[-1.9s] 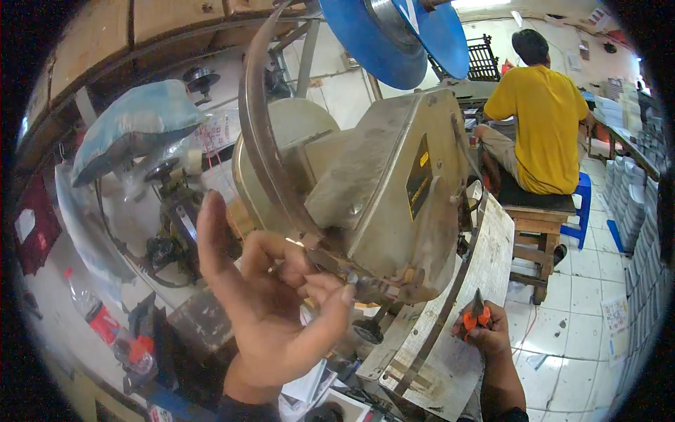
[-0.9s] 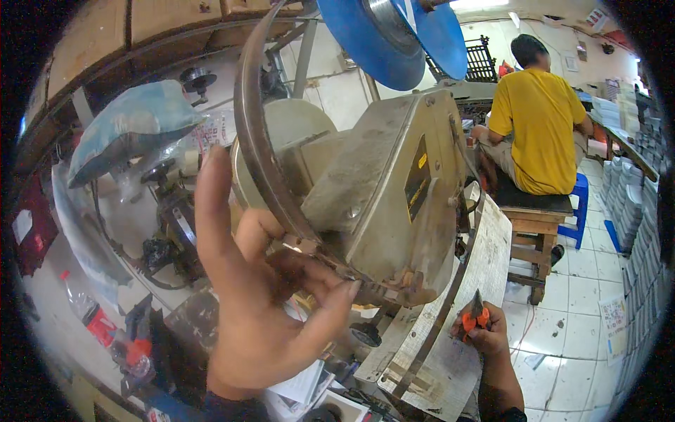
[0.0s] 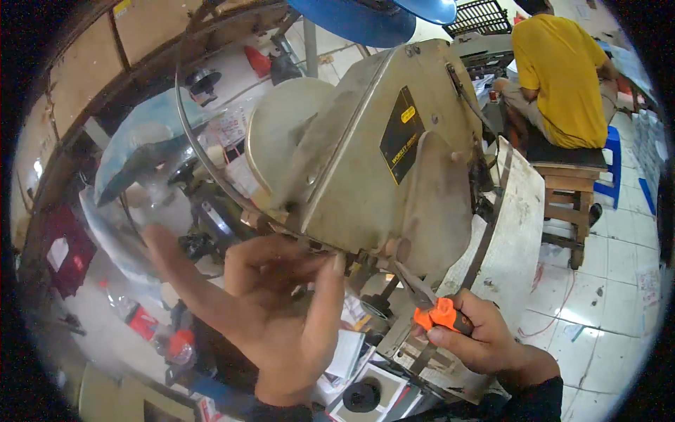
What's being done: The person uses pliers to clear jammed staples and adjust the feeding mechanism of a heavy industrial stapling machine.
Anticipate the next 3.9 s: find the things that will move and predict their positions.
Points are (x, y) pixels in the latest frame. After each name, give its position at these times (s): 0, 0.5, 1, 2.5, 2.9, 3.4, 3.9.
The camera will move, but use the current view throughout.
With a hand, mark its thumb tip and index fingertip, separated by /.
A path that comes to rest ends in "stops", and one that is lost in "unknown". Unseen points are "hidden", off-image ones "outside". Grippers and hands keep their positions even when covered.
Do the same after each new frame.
orange-handled needle-nose pliers: (436, 310) (419, 316) (417, 316) (407, 242) (489, 281) (508, 290) (500, 289)
left hand: (332, 263)/(163, 227) (329, 271)/(177, 223) (311, 263)/(177, 222) (348, 286)/(285, 186) (332, 283)/(256, 188) (322, 278)/(238, 207) (328, 264)/(262, 199)
right hand: (430, 339)/(434, 319) (416, 341)/(419, 318) (414, 340)/(418, 324) (378, 265)/(357, 241) (402, 275)/(412, 246) (424, 287)/(449, 245) (427, 289)/(452, 252)

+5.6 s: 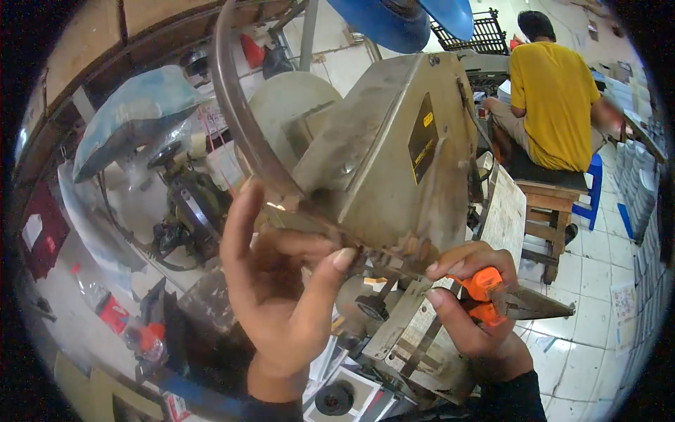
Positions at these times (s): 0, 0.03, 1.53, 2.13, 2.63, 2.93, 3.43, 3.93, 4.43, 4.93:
orange-handled needle-nose pliers: (496, 298) (495, 297) (473, 292) (499, 331) (427, 338) (511, 304) (487, 281) (462, 265) (454, 211) (473, 237)
left hand: (338, 257)/(237, 188) (337, 258)/(234, 187) (355, 263)/(254, 198) (338, 292)/(287, 236) (341, 287)/(316, 235) (324, 278)/(332, 257) (342, 312)/(351, 297) (342, 312)/(347, 300) (356, 321)/(364, 309) (362, 377)/(391, 366)
right hand: (426, 294)/(453, 265) (426, 293)/(453, 266) (429, 318)/(442, 276) (436, 337)/(461, 306) (396, 287)/(347, 276) (480, 325)/(515, 303) (465, 324)/(474, 263) (444, 317)/(489, 277) (445, 268)/(483, 214) (486, 263)/(488, 226)

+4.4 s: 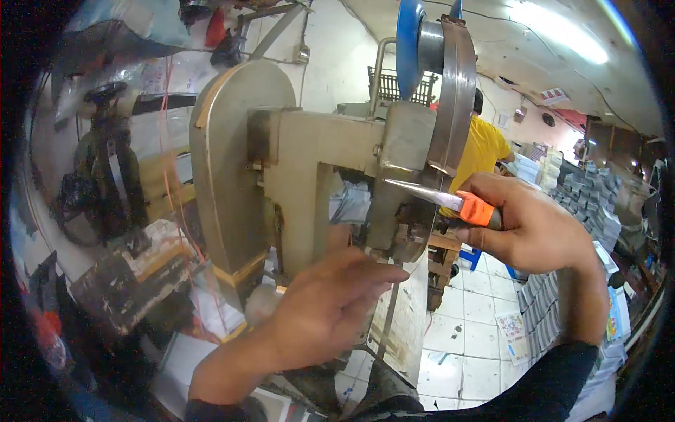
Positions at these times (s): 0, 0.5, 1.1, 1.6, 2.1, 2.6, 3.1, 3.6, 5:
orange-handled needle-nose pliers: (464, 206) (461, 226) (541, 77) (547, 45) (532, 70) (555, 99) (514, 110) (548, 113) (486, 98)
left hand: (379, 291)/(396, 275) (352, 361)/(381, 344) outside (416, 33)/(407, 34) (424, 99)/(417, 99) (460, 176)/(444, 118) (444, 177)/(410, 123) (451, 186)/(431, 156) (370, 189)/(383, 162)
right hand: (462, 236)/(475, 210) (468, 242)/(473, 218) (518, 83)/(508, 70) (528, 62)/(497, 41) (484, 116)/(472, 77) (487, 119)/(480, 79) (456, 123)/(470, 94) (482, 149)/(490, 113) (467, 128)/(465, 97)

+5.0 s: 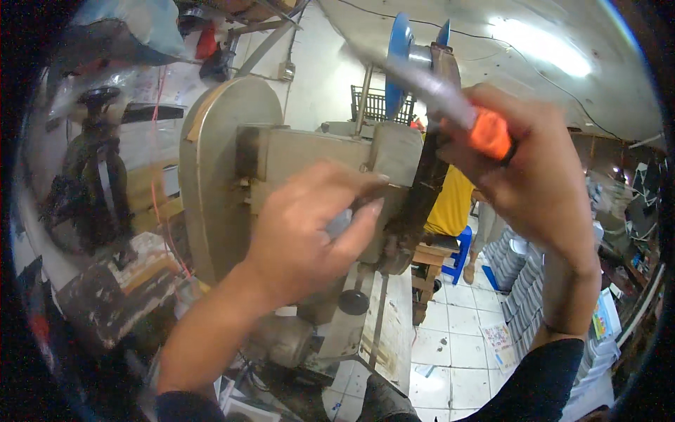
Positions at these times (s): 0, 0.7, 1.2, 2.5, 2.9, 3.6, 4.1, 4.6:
orange-handled needle-nose pliers: (472, 121) (445, 112) (414, 135) (540, 106) (546, 153) (425, 304) (379, 288) (367, 278)
thin metal stitching wire: (397, 185) hidden hidden (434, 130) (439, 127) hidden hidden hidden
left hand: (365, 206)/(377, 180) (361, 217)/(369, 192) (392, 202)/(396, 161) (424, 156)/(415, 141) (442, 148)/(427, 143) (428, 175)/(407, 178) (433, 171)/(403, 177) (427, 171)/(399, 174)
right hand: (455, 149)/(454, 121) (449, 156)/(437, 117) (434, 140)/(431, 100) (489, 147)/(490, 99) (502, 179)/(509, 139) (407, 339)/(386, 307) (369, 299)/(333, 291) (365, 279)/(342, 310)

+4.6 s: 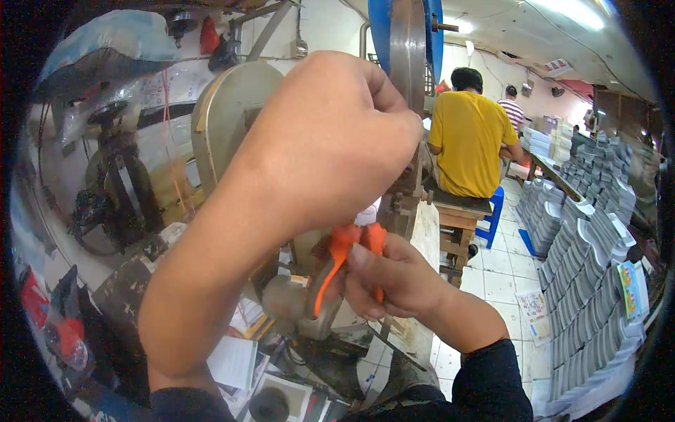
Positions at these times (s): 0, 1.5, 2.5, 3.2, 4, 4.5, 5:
orange-handled needle-nose pliers: (356, 243) (391, 294) (406, 279) (407, 279) (400, 274) (404, 275) (396, 277)
thin metal stitching wire: hidden (392, 154) (357, 174) hidden hidden hidden hidden
left hand: (406, 122)/(379, 130) (387, 195)/(378, 185) (363, 211)/(361, 200) (381, 211)/(372, 193) (386, 197)/(368, 195) (376, 182)/(347, 178) (372, 184)/(350, 182)
right hand: (351, 244)/(334, 277) (378, 315)/(377, 323) (404, 300)/(388, 295) (405, 295)/(387, 289) (395, 293)/(379, 294) (402, 295)/(391, 297) (394, 299)/(379, 301)

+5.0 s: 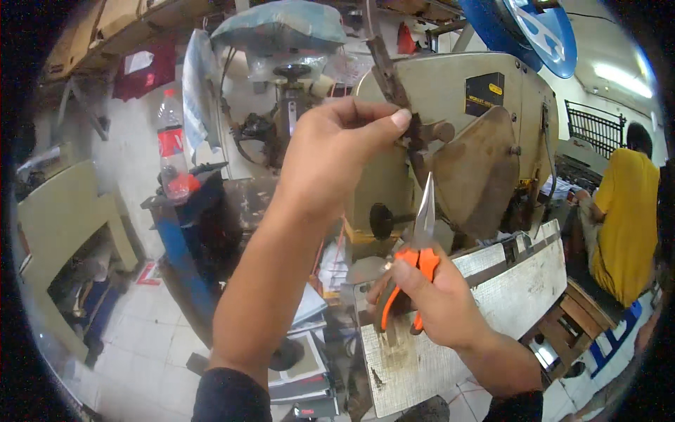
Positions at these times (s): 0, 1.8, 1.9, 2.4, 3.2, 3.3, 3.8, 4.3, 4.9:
orange-handled needle-nose pliers: (418, 257) (393, 227) (385, 225) (375, 225) (379, 218) (380, 217) (371, 219) (421, 256) (501, 242)
left hand: (401, 116)/(393, 118) (403, 115)/(396, 118) (402, 116)/(396, 118) (403, 119)/(399, 116) (410, 118)/(403, 116) (409, 118)/(404, 116) (409, 119)/(404, 119) (398, 135)/(395, 128) (423, 180)/(420, 150)
right hand: (391, 270)/(386, 273) (373, 272)/(371, 239) (380, 262)/(372, 230) (377, 261)/(361, 228) (383, 252)/(366, 226) (378, 255)/(371, 219) (396, 241)/(359, 224) (419, 295)/(411, 266) (507, 284)/(512, 252)

